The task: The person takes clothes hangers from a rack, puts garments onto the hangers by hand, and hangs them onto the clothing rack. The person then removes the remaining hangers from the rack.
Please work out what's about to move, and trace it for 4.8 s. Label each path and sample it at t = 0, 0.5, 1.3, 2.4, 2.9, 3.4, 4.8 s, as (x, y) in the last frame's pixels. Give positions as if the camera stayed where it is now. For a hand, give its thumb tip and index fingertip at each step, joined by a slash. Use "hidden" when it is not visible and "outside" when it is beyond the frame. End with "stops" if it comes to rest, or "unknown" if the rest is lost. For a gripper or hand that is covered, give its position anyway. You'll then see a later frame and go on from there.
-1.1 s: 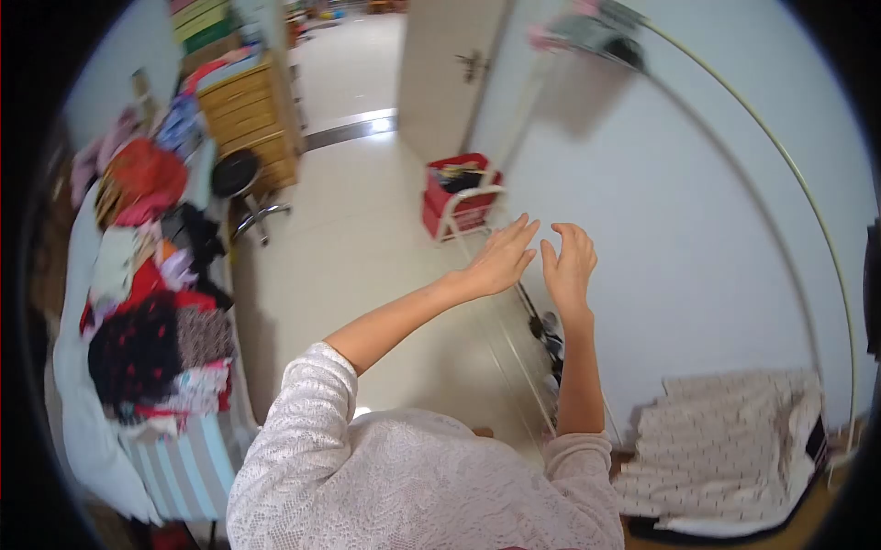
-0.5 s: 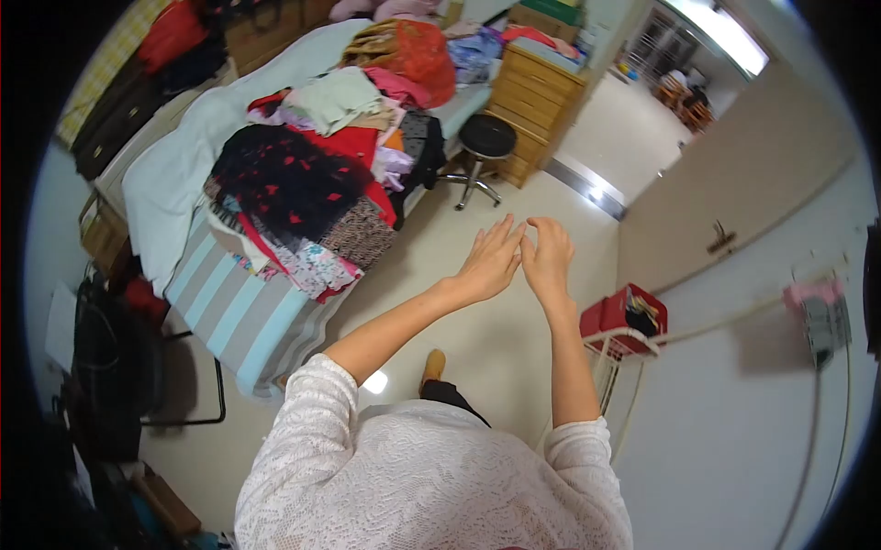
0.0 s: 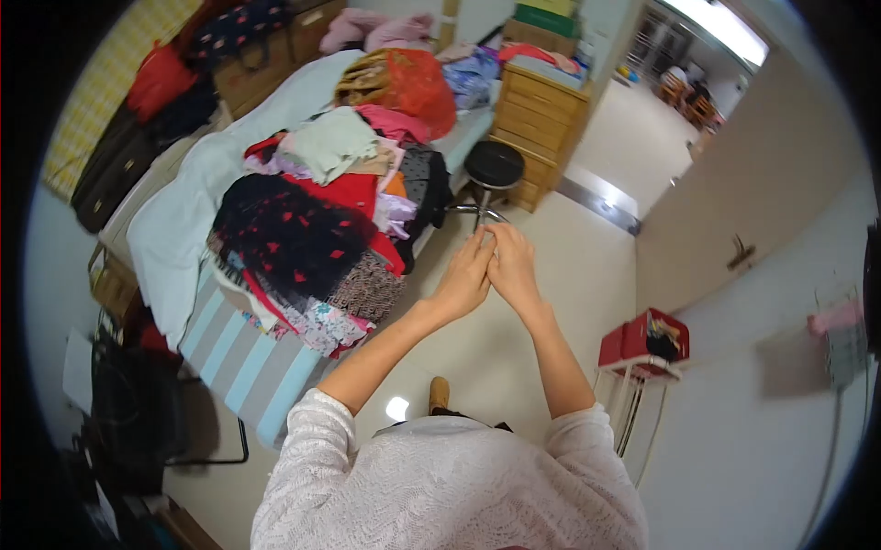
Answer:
bunch of pink and grey clothes hangers: (843, 341) (843, 341) (843, 341) (837, 368) (835, 366) (845, 369) (834, 383)
left hand: (489, 268)/(494, 236) (661, 330)/(683, 312) (813, 316)/(810, 304) (844, 330)/(839, 339) (851, 337)/(847, 345) (856, 344)/(854, 352) (846, 367)/(843, 372)
right hand: (496, 248)/(490, 229) (674, 316)/(682, 296) (837, 358)/(851, 358) (856, 396)/(844, 392) (850, 377)/(846, 374) unknown

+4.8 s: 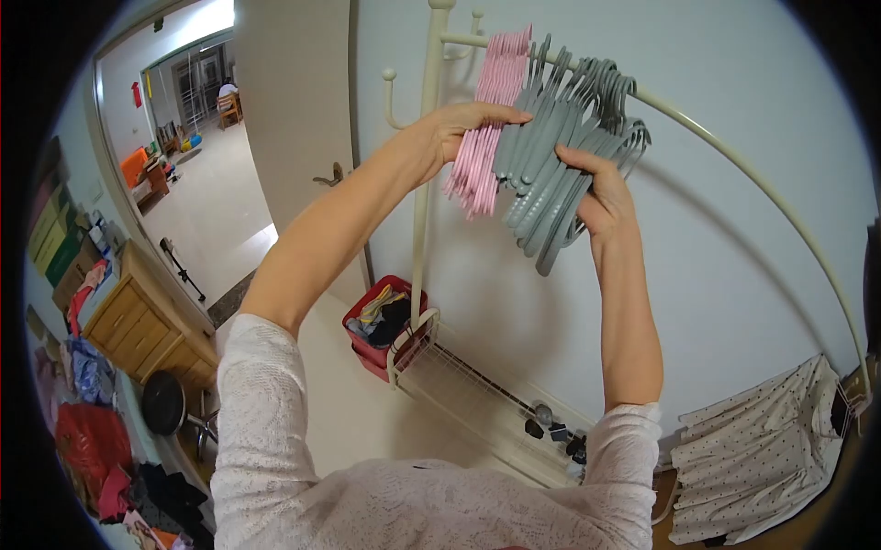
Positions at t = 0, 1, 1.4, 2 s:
bunch of pink and grey clothes hangers: (540, 151) (438, 275) (324, 435) outside
left hand: (526, 115)/(533, 123) (424, 303)/(424, 275) (337, 462)/(321, 441) outside
right hand: (562, 145)/(556, 132) (467, 304)/(465, 270) (363, 438)/(343, 419) outside

